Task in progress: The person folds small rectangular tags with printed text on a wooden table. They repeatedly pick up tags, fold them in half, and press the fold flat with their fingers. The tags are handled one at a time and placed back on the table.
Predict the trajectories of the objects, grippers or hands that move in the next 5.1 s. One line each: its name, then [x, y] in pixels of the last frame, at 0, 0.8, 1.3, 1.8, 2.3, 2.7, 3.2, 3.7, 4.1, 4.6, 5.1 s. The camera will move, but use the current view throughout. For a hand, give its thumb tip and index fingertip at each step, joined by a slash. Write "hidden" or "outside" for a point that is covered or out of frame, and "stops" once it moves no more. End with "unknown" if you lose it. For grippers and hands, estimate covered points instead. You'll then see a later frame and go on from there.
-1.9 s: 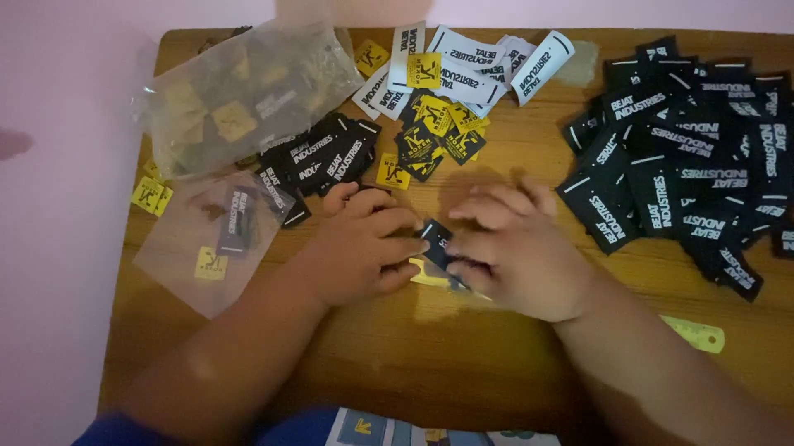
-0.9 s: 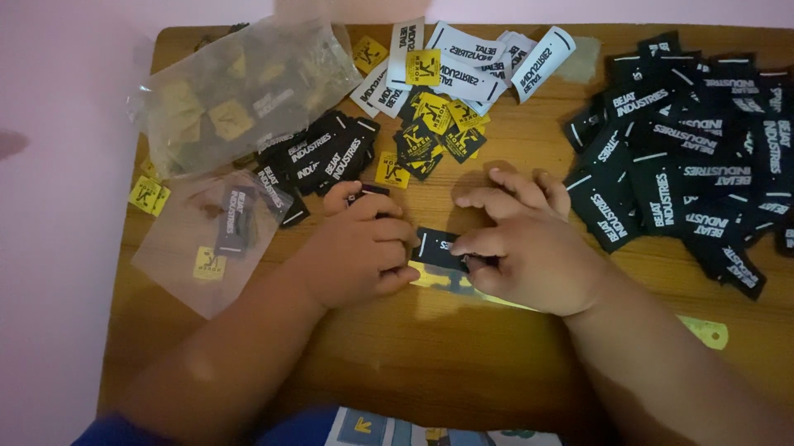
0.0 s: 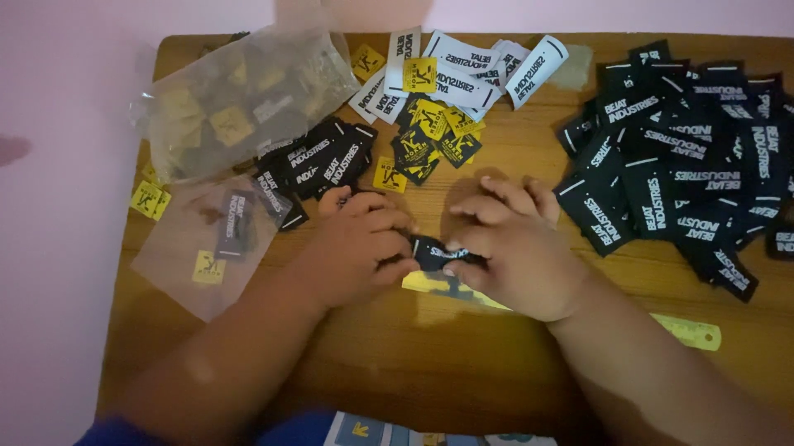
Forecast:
black tag with white lettering: [440, 254] [422, 265] [412, 229] [418, 256] [420, 269] [431, 248] [425, 265] [435, 259] [430, 271] [420, 244] [429, 263]
left hand: [417, 269]/[411, 260] [420, 268]/[397, 275] [403, 257]/[389, 255] [422, 279]/[411, 276] [431, 288]/[413, 265] [401, 248]/[395, 250] [426, 278]/[417, 270] [414, 258]/[412, 262] [423, 279]/[415, 269] [416, 270]/[411, 231] [430, 277]/[422, 265]
right hand: [448, 271]/[450, 251] [437, 277]/[443, 274] [449, 265]/[452, 218] [439, 273]/[427, 249] [440, 276]/[426, 282] [456, 248]/[454, 246] [428, 275]/[445, 274] [452, 256]/[448, 252] [432, 270]/[444, 271] [451, 254]/[454, 253] [441, 270]/[443, 265]

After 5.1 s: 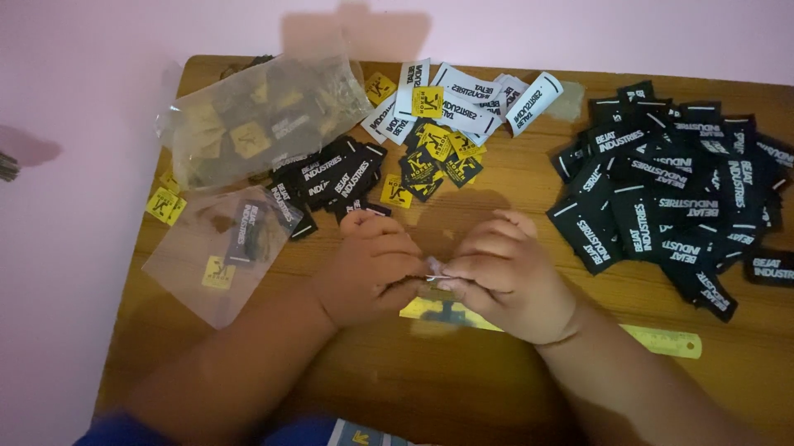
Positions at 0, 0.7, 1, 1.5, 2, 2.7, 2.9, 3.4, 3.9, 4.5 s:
black tag with white lettering: [433, 273] [436, 266] [432, 279] [433, 257] [599, 157] hidden hidden hidden hidden hidden
black tag with white lettering: hidden hidden hidden hidden hidden [374, 182] [430, 239] [440, 275] [432, 276] [433, 283]
left hand: [434, 286]/[427, 274] [424, 275]/[418, 270] [426, 279]/[426, 274] [405, 241]/[410, 249] [372, 211]/[359, 176] [365, 199]/[362, 186] [415, 258]/[414, 253] [418, 280]/[421, 267] [418, 275]/[420, 254] [420, 282]/[411, 265]
right hand: [445, 280]/[446, 276] [457, 265]/[448, 261] [439, 278]/[445, 279] [468, 253]/[459, 245] [611, 191]/[640, 161] [453, 266]/[448, 242] [454, 267]/[461, 207] [441, 283]/[436, 259] [456, 282]/[446, 272] [456, 293]/[449, 285]

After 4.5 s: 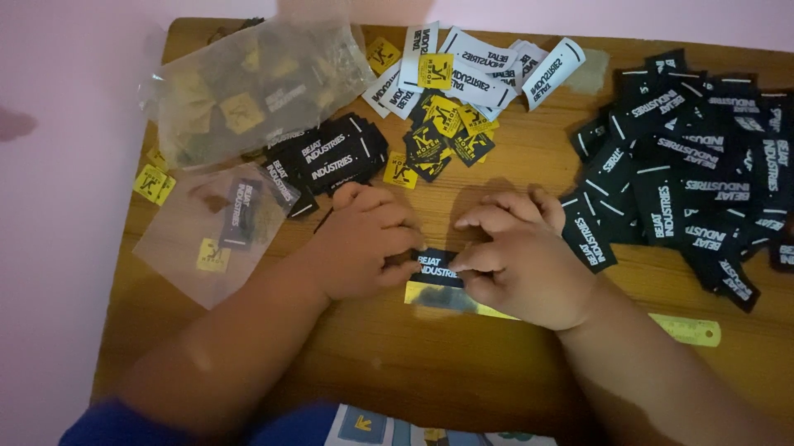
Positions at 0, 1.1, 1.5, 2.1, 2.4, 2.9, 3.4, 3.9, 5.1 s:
black tag with white lettering: [439, 268] [451, 265] [448, 254] [443, 235] [456, 244] [447, 285] [437, 267] [437, 271] [435, 280]
left hand: [425, 267]/[416, 249] [438, 270]/[428, 259] [442, 283]/[430, 268] [417, 240]/[409, 251] [443, 270]/[436, 233] [443, 292]/[441, 282] [421, 259]/[430, 254] [443, 278]/[432, 269] [443, 284]/[432, 267]
right hand: [463, 279]/[455, 270] [438, 280]/[446, 246] [444, 270]/[448, 272] [453, 265]/[454, 235] [458, 257]/[457, 252] [443, 286]/[439, 270] [441, 285]/[449, 269] [446, 274]/[452, 277] [445, 274]/[448, 275]

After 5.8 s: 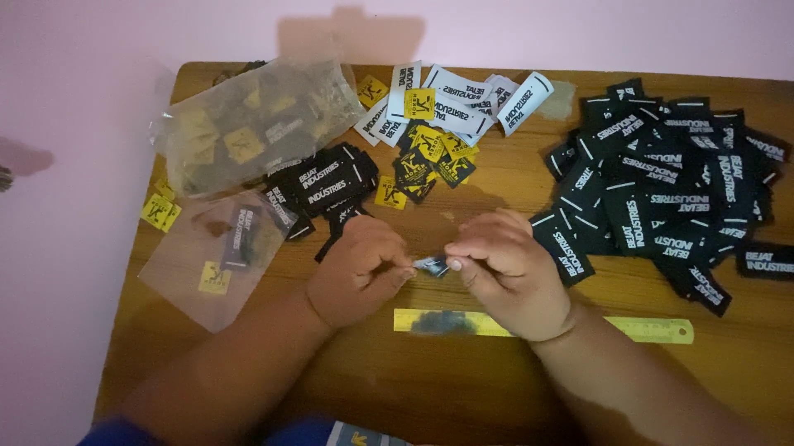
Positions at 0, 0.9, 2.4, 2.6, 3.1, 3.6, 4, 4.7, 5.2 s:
black tag with white lettering: [431, 265] [424, 286] [413, 272] [422, 280] [429, 281] [423, 279] [417, 260] [425, 286] [421, 283]
left hand: [413, 260]/[407, 266] [409, 266]/[408, 268] [427, 286]/[422, 263] [426, 284]/[420, 281] [419, 293]/[420, 291] [419, 281]/[408, 278] [396, 248]/[392, 249] [428, 290]/[424, 276] [431, 292]/[424, 273]
right hand: [456, 263]/[443, 252] [435, 275]/[439, 277] [437, 276]/[437, 275] [428, 280]/[435, 281] [439, 278]/[433, 278] [429, 277]/[437, 281] [447, 262]/[450, 261] [433, 282]/[438, 288] [434, 279]/[434, 279]

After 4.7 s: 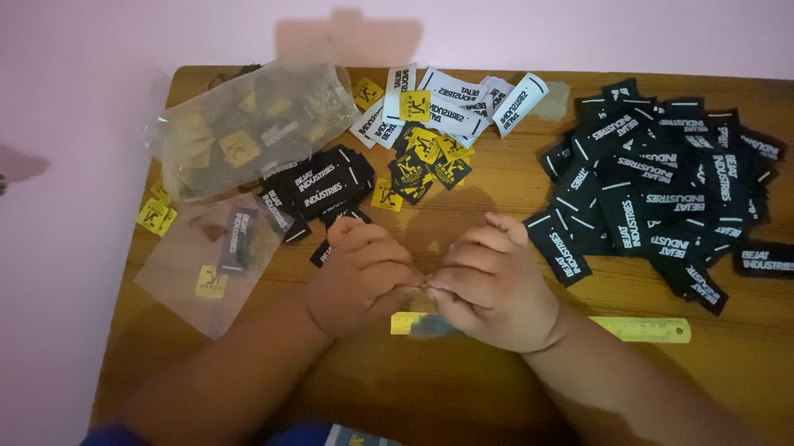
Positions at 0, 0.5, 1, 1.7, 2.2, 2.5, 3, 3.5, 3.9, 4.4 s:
black tag with white lettering: [422, 287] [417, 285] [425, 280] [419, 258] [423, 275] [424, 287] [419, 277] [419, 282] [429, 270] [433, 270]
left hand: [424, 292]/[421, 277] [427, 293]/[421, 275] [410, 279]/[412, 282] [393, 255]/[395, 256] [410, 280]/[408, 281] [420, 290]/[417, 271] [406, 277]/[413, 273] [407, 276]/[409, 282] [417, 276]/[417, 264] [415, 280]/[407, 283]
right hand: [429, 284]/[434, 289] [431, 281]/[431, 281] [442, 274]/[436, 274] [442, 263]/[438, 262] [434, 277]/[439, 270] [430, 286]/[425, 284] [432, 281]/[429, 283] [429, 279]/[433, 281] [434, 278]/[436, 274] [448, 272]/[436, 264]

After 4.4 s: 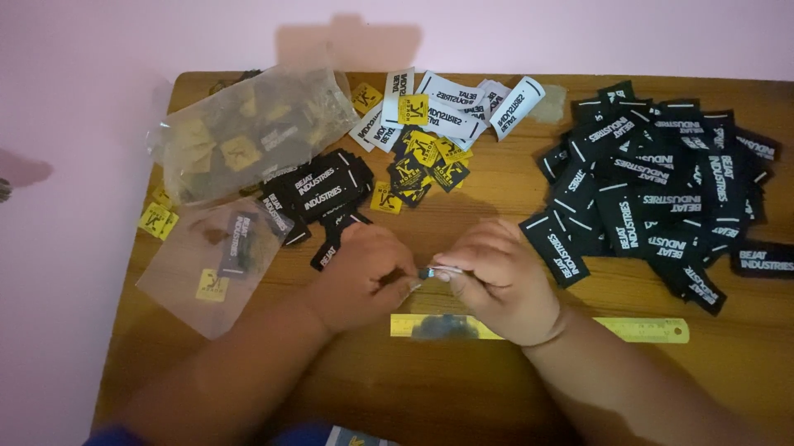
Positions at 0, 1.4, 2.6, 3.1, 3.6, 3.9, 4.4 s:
black tag with white lettering: [432, 271] [424, 282] [442, 266] [427, 298] [428, 299] [428, 296] [633, 146]
left hand: [415, 281]/[407, 284] [408, 276]/[414, 263] [397, 259]/[400, 256] [421, 291]/[419, 269] [414, 295]/[414, 286] [413, 289]/[414, 281] [361, 223]/[351, 194]
right hand: [446, 273]/[434, 265] [440, 277]/[438, 267] [459, 266]/[446, 267] [447, 290]/[433, 281] [443, 297]/[447, 292] [443, 291]/[442, 284] [510, 225]/[566, 169]

